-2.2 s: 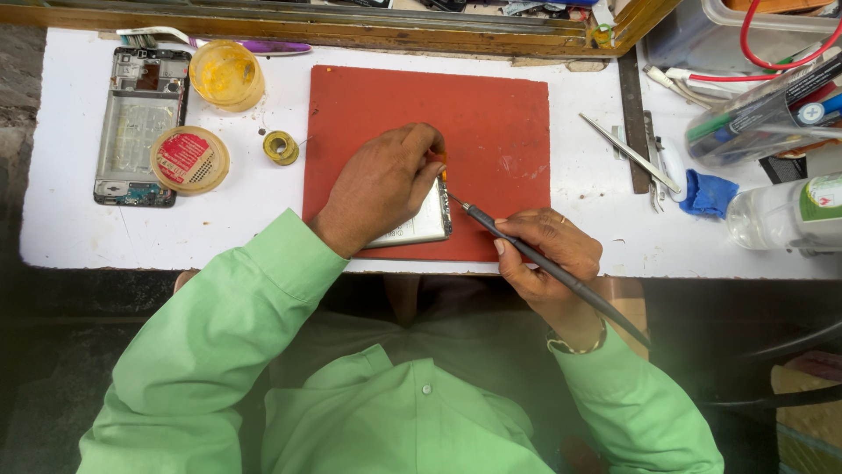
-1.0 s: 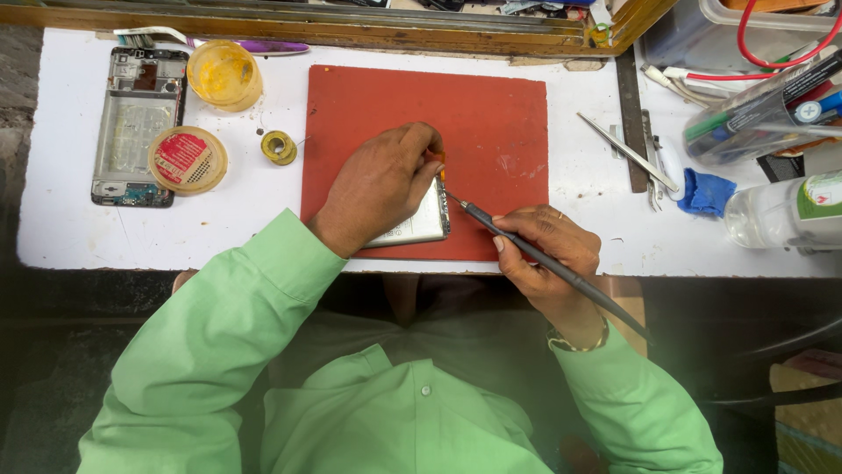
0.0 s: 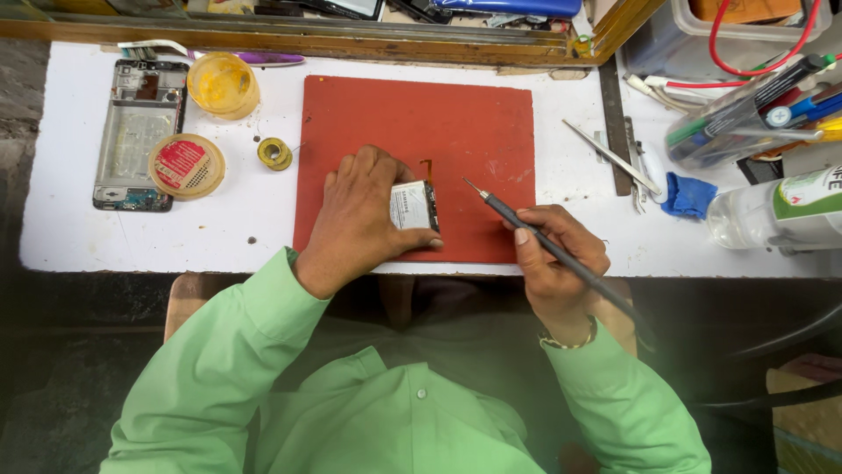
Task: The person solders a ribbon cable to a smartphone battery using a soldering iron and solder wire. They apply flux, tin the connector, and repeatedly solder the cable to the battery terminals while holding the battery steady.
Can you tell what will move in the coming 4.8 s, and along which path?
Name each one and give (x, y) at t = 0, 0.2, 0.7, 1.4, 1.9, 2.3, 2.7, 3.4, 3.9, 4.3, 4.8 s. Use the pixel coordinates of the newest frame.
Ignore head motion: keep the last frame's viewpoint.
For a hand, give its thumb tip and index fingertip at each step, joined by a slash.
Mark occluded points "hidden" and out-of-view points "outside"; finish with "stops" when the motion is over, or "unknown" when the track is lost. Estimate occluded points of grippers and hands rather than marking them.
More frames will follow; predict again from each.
silver smartphone battery with ribbon cable: (403, 209) (413, 216) (435, 183) (432, 182) (434, 190) (435, 194) (435, 193) (405, 212) (417, 221) stops
black-handled soldering iron: (541, 240) (555, 199) (564, 188) (558, 189) (555, 190) (556, 193) (558, 194) (545, 225) (528, 248) stops
left hand: (436, 242)/(406, 180) (437, 200)/(409, 170) (415, 152)/(416, 143) (414, 149)/(416, 135) (411, 137)/(419, 136) (411, 144)/(421, 138) (410, 141)/(422, 151) (438, 164)/(425, 172) (449, 174)/(440, 171) stops
right hand: (524, 224)/(526, 211) (572, 198)/(558, 191) (593, 183)/(562, 183) (590, 186)/(561, 185) (587, 187)/(560, 187) (585, 190)/(560, 189) (583, 191)/(561, 188) (547, 221)/(543, 206) (513, 237)/(514, 225) (505, 239)/(507, 226) (501, 239)/(501, 228)

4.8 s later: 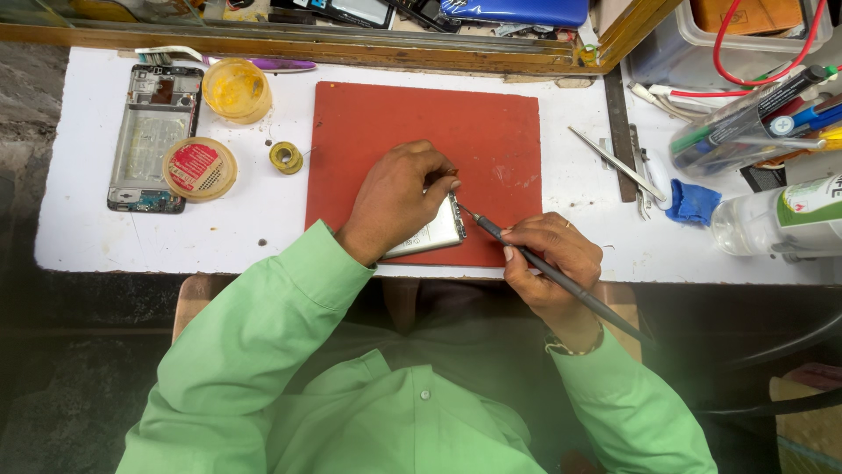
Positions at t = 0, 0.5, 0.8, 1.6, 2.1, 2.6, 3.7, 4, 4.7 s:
black-handled soldering iron: (530, 255) (529, 254) (527, 258) (516, 265) (518, 265) (508, 273) (504, 278) (508, 274) (516, 263)
right hand: (509, 244)/(510, 234) (507, 240)/(509, 229) (505, 242)/(506, 232) (492, 242)/(499, 233) (493, 242)/(498, 234) (485, 245)/(489, 239) (484, 251)/(487, 243) (486, 245)/(490, 238) (493, 239)/(497, 229)

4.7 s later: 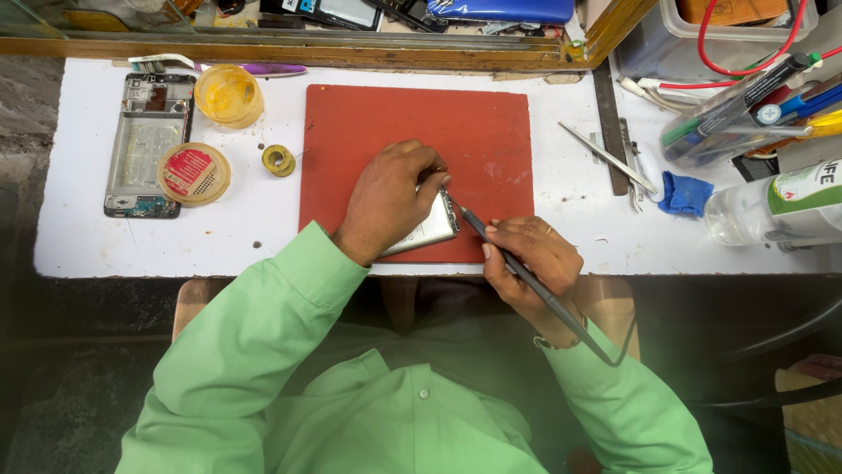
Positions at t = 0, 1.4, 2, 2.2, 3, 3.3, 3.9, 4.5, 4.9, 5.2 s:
silver smartphone battery with ribbon cable: hidden (419, 224) (407, 216) (407, 216) (401, 208) stops
black-handled soldering iron: (512, 262) (521, 260) (549, 234) (551, 227) (550, 205) (532, 233) (307, 252) (330, 291) (347, 292) (362, 297)
metal tweezers: (609, 159) (609, 159) (609, 159) (609, 159) (609, 159) (609, 159) (609, 159) (587, 133) (514, 105) (430, 33)
right hand: (489, 238)/(492, 229) (500, 239)/(505, 231) (539, 221)/(541, 210) (547, 215)/(547, 204) (579, 199)/(555, 200) (552, 239)/(537, 226) (444, 468)/(434, 436) (598, 135)/(607, 133) (535, 88)/(525, 66) (441, 38)/(434, 19)

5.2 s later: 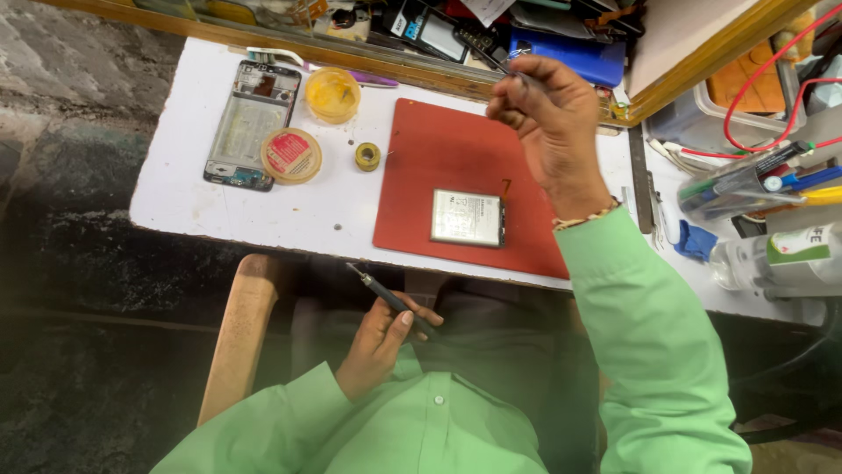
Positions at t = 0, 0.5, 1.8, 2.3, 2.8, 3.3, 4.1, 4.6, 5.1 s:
black-handled soldering iron: (391, 300) (392, 301) (392, 301) (403, 284) (440, 217) stops
metal tweezers: (516, 79) (471, 94) (523, 102) (582, 226) (564, 227) (560, 238) (555, 251) (555, 251) (580, 239)
left hand: (407, 314)/(415, 308) (408, 315)/(419, 310) (409, 314)/(418, 311) (419, 297)/(428, 295) (458, 236)/(459, 234) stops
right hand: (518, 84)/(514, 69) (446, 94)/(441, 93) (513, 94)/(500, 101) (558, 221)/(553, 215) (536, 226)/(533, 217) (531, 234)/(529, 225) (529, 245)/(525, 234) (535, 243)/(532, 234) (561, 233)/(565, 228)

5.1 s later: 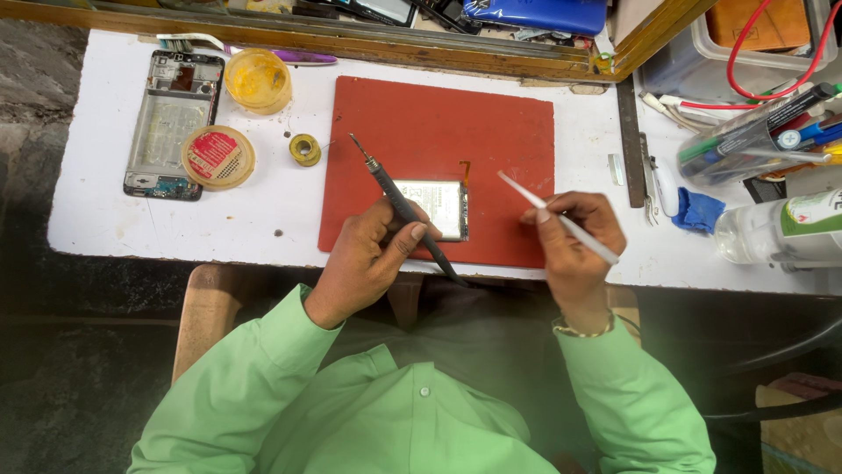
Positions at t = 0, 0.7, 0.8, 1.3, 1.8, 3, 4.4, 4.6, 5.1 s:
silver smartphone battery with ribbon cable: (429, 209) (429, 209) (430, 210) (451, 221) stops
black-handled soldering iron: (397, 201) (400, 201) (399, 201) (432, 220) (526, 287) (582, 252) (537, 258) stops
metal tweezers: (559, 217) (571, 146) (569, 147) stops
small yellow solder wire spool: (304, 150) (304, 150) (304, 150) (304, 150) (304, 150) (439, 170) (449, 200) stops
left hand: (420, 226)/(425, 222) (419, 224)/(424, 222) (420, 224)/(425, 221) (458, 255)/(463, 248) (529, 316)/(520, 313) (437, 187)/(435, 168) (434, 213)/(451, 190) stops
right hand: (543, 209)/(547, 202) (579, 156)/(584, 141) (577, 156)/(584, 142) (470, 390)/(470, 359) (550, 347)/(564, 291) (597, 254)/(579, 236) (505, 237)/(510, 225) stops

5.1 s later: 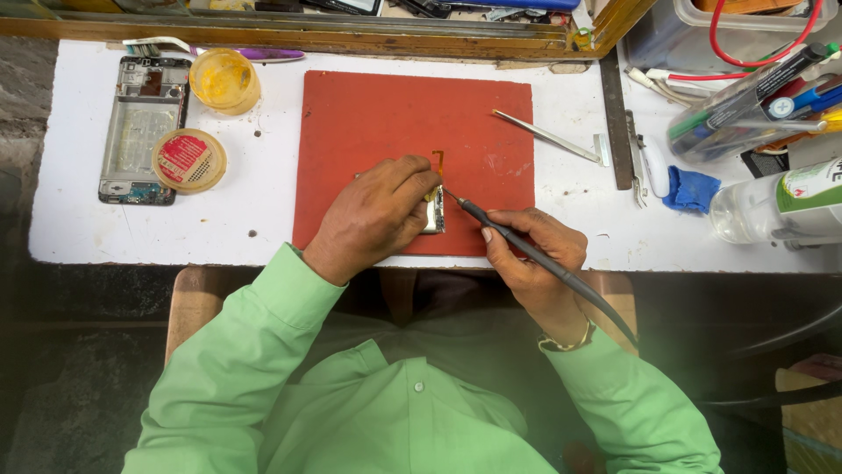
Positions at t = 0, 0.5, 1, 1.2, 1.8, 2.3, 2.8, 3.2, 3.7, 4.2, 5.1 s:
silver smartphone battery with ribbon cable: (430, 215) (430, 215) (430, 215) (430, 215) (430, 215) (430, 215) (430, 215) (401, 203) stops
small yellow solder wire spool: (430, 194) (431, 194) (434, 192) (434, 191) (431, 186) (278, 118) (263, 146) stops
left hand: (420, 206)/(435, 181) (422, 202)/(435, 178) (426, 199)/(439, 181) (427, 198)/(439, 180) (423, 195)/(434, 174) (292, 128)/(280, 120) (279, 164)/(255, 147) (391, 211)/(382, 180) (425, 208)/(422, 178) stops

